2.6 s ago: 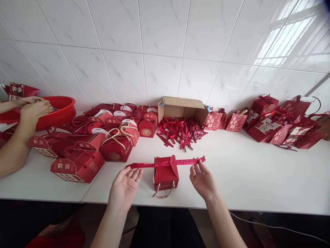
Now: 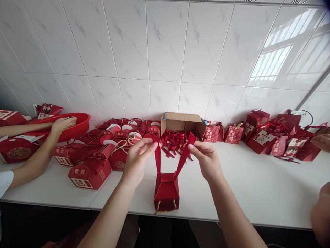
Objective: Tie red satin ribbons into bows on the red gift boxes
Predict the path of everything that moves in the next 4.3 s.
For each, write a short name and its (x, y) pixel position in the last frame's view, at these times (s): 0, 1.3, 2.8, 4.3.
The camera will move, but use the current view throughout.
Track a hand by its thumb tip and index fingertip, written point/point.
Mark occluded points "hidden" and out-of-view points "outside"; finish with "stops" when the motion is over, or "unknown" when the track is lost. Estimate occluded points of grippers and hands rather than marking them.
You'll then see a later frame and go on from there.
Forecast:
red satin ribbon: (176, 174) (171, 153) (169, 185) (178, 184)
left hand: (158, 143)/(155, 143) (168, 157)/(160, 155) (138, 186)/(138, 182) (175, 185)/(168, 172)
right hand: (189, 146)/(186, 145) (171, 160)/(166, 158) (210, 183)/(212, 176) (182, 183)/(178, 186)

